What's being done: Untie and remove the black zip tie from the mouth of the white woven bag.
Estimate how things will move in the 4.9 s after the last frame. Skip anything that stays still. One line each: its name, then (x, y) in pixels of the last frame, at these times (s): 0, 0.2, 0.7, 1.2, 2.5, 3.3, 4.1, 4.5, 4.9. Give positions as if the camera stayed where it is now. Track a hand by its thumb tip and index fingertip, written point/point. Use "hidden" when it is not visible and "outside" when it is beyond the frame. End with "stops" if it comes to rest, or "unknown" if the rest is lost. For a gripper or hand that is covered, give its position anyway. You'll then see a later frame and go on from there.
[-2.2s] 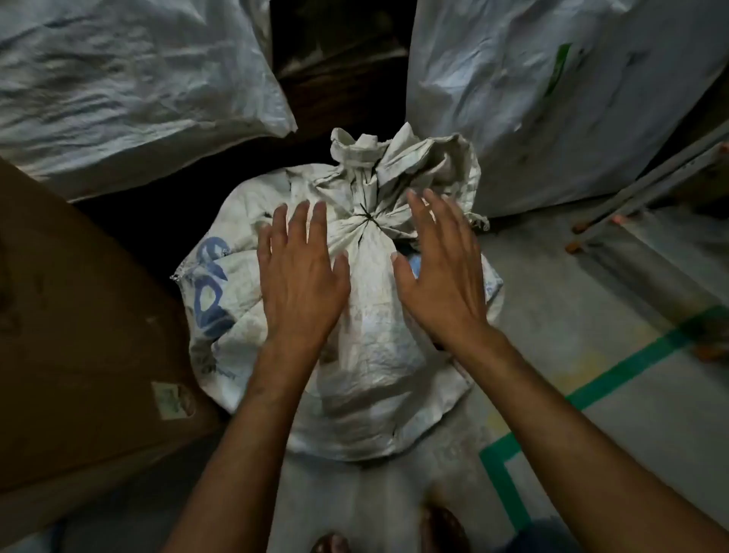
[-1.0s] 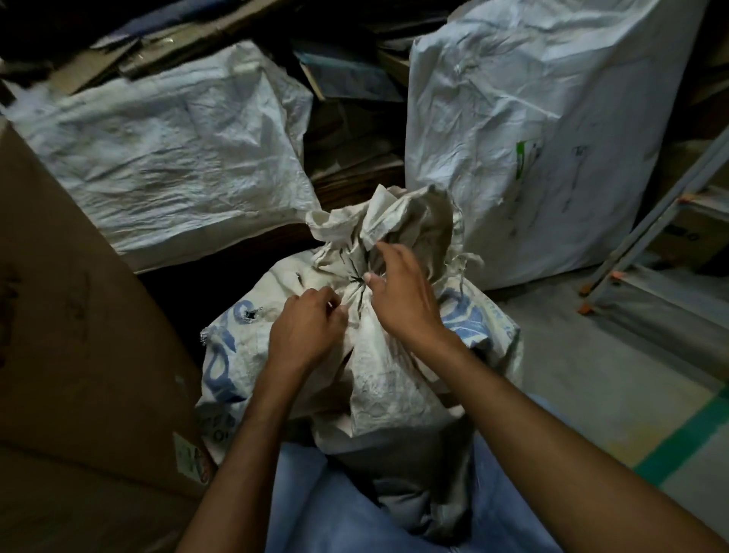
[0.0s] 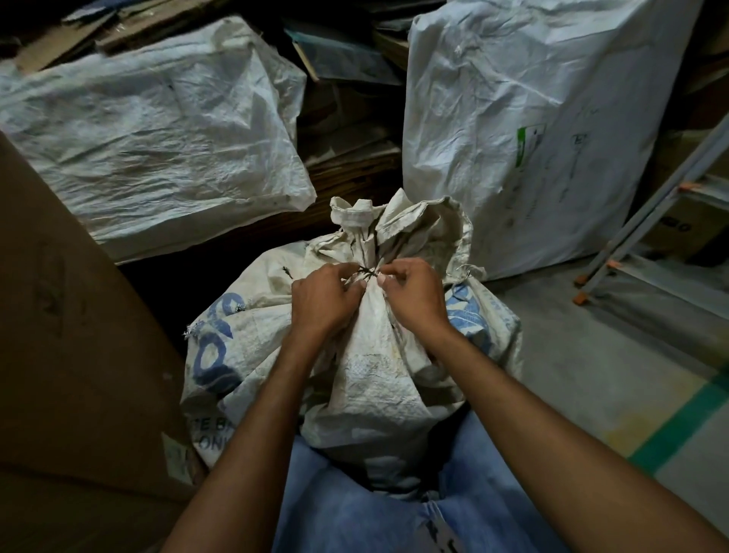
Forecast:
white woven bag with blue print: (359, 348) (358, 345) (353, 351) (357, 353) (343, 322) (351, 324) (355, 315) (355, 322) (351, 326)
black zip tie: (368, 271) (368, 273) (360, 285) (366, 282) (337, 208) (368, 209) (377, 195) (374, 185) (371, 159)
left hand: (365, 275)/(358, 264) (360, 272)/(360, 265) (361, 286)/(356, 276) (361, 279)/(357, 271) (305, 211)/(299, 226) (354, 220)/(307, 222) (348, 211)/(312, 214) (349, 212)/(321, 210) (331, 196)/(317, 196)
right hand: (375, 276)/(376, 272) (377, 275)/(376, 272) (367, 284)/(372, 286) (375, 285)/(376, 290) (352, 209)/(349, 217) (376, 210)/(373, 220) (385, 179)/(378, 184) (377, 140)/(370, 144) (366, 72)/(360, 76)

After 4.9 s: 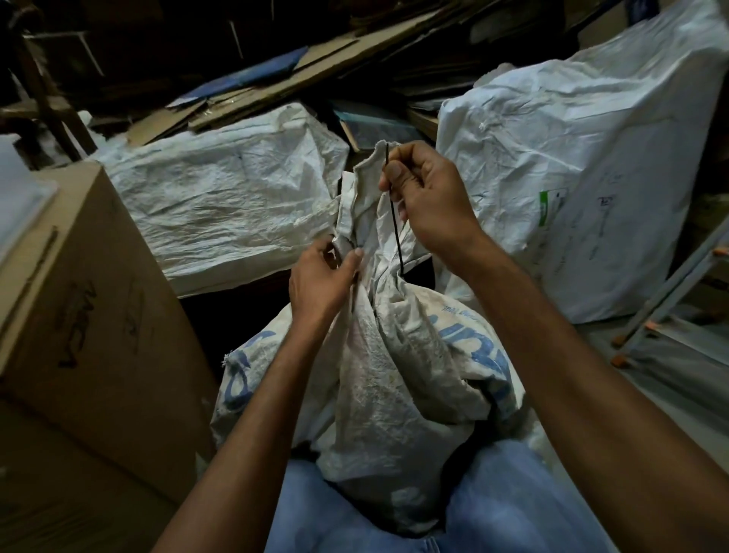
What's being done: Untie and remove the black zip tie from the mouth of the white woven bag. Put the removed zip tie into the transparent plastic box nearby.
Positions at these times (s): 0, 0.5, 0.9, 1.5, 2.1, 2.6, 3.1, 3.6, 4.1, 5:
white woven bag with blue print: (370, 365) (375, 366) (384, 373) (357, 412) (357, 412) (357, 412) (357, 412) (357, 412) (357, 412) (402, 390)
black zip tie: (394, 222) (384, 192) (399, 155) (186, 146) outside outside outside hidden hidden hidden
left hand: (360, 251)/(348, 250) (375, 264)/(340, 223) (356, 257)/(344, 231) (85, 221)/(86, 209) outside outside outside outside (288, 248)/(290, 248) (387, 296)/(379, 311)
right hand: (389, 162)/(384, 166) (371, 128)/(366, 145) (386, 87)/(380, 98) (188, 78)/(170, 69) outside outside outside outside (357, 219)/(349, 226) (419, 322)/(416, 311)

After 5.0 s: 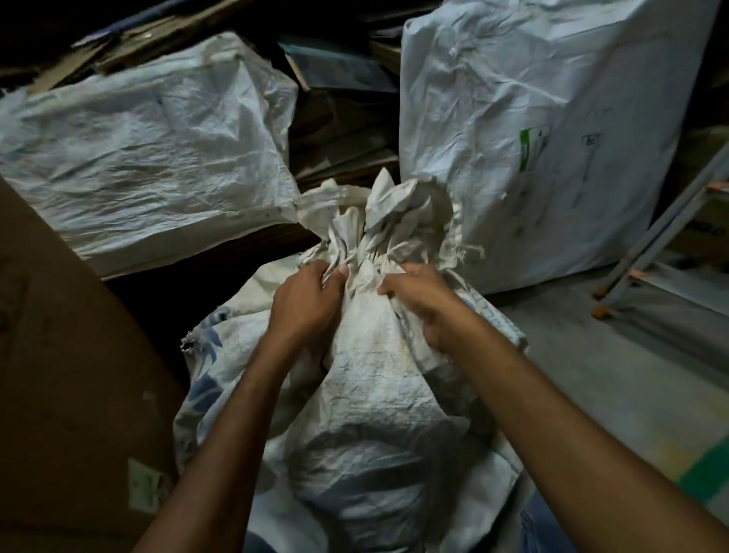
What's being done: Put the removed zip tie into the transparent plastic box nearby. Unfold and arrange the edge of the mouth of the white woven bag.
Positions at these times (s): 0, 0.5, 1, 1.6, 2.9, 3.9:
white woven bag with blue print: (364, 371) (459, 317) (388, 314) (359, 243) (350, 69) outside
left hand: (342, 260)/(336, 279) (438, 186)/(436, 201) (347, 202)/(344, 232) (347, 93)/(372, 149) outside outside
right hand: (382, 288)/(379, 276) (469, 187)/(455, 148) (389, 233)/(401, 180) (378, 158)/(382, 152) outside outside

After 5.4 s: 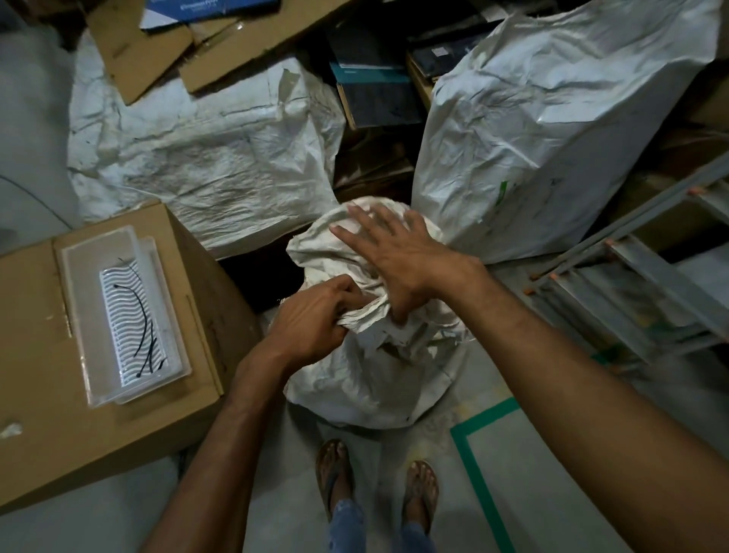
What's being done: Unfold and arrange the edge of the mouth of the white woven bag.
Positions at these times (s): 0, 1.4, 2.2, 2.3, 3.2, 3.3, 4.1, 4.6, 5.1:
white woven bag with blue print: (370, 325) (410, 322) (394, 325) (395, 319) (401, 308) (404, 306) (393, 292) (386, 278) (395, 280)
left hand: (340, 320)/(381, 301) (436, 233)/(451, 203) (386, 276)/(392, 232) (382, 264)/(390, 215) (407, 226)/(417, 233) (423, 210)/(428, 223) (391, 165)/(402, 178) (387, 186)/(386, 165) (387, 231)/(370, 231)
right hand: (399, 320)/(341, 224) (469, 279)/(469, 246) (455, 263)/(464, 224) (435, 279)/(462, 274) (435, 235)/(451, 214) (430, 236)/(456, 210) (467, 197)/(449, 118) (439, 200)/(429, 156) (424, 245)/(429, 244)

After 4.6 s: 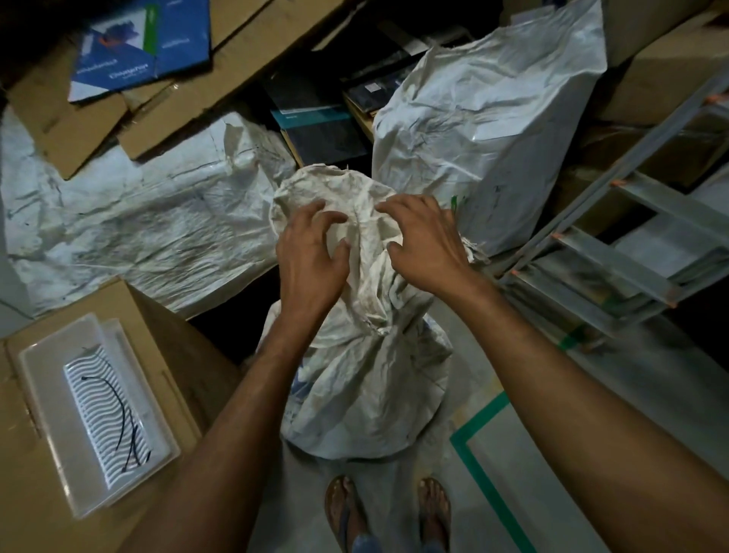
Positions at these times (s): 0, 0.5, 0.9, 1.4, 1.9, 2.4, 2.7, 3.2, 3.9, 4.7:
white woven bag with blue print: (362, 325) (370, 320) (381, 311) (368, 359) (359, 372) (353, 382) (354, 378) (378, 364) (372, 362) (391, 371)
left hand: (348, 240)/(343, 220) (355, 274)/(338, 275) (319, 287)/(324, 275) (302, 325)/(276, 285) (294, 324)/(270, 293) (314, 366)/(274, 314) (308, 375)/(280, 322) (293, 337)/(301, 340) (357, 383)/(361, 346) (372, 371)/(360, 351)
right hand: (398, 243)/(381, 205) (391, 282)/(396, 278) (411, 274)/(393, 261) (391, 294)/(368, 273) (369, 365)/(344, 330) (341, 324)/(324, 284) (336, 327)/(314, 303) (332, 314)/(316, 293) (384, 353)/(377, 354) (398, 363)/(391, 357)

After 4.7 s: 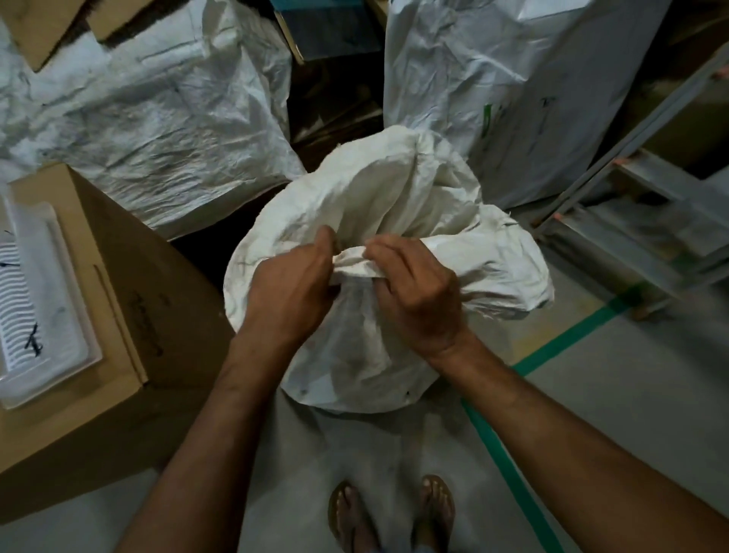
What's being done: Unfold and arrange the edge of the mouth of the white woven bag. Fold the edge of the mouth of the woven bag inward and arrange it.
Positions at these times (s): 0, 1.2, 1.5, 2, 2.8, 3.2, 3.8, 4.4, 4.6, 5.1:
white woven bag with blue print: (370, 274) (363, 352) (369, 349) (361, 342) (337, 318) (339, 318) (333, 316) (329, 322) (328, 313) (346, 296)
left hand: (347, 275)/(331, 247) (339, 323)/(345, 298) (373, 326)/(363, 307) (348, 340)/(342, 313) (302, 313)/(309, 293) (328, 326)/(317, 296) (310, 313)/(306, 282) (292, 290)/(276, 260) (288, 254)/(274, 253) (286, 213)/(269, 192)
right hand: (380, 258)/(369, 249) (383, 320)/(367, 297) (412, 312)/(399, 298) (384, 319)/(376, 301) (345, 319)/(335, 302) (347, 313)/(344, 310) (339, 325)/(334, 302) (322, 244)/(316, 235) (317, 232)/(318, 227) (333, 210)/(329, 196)

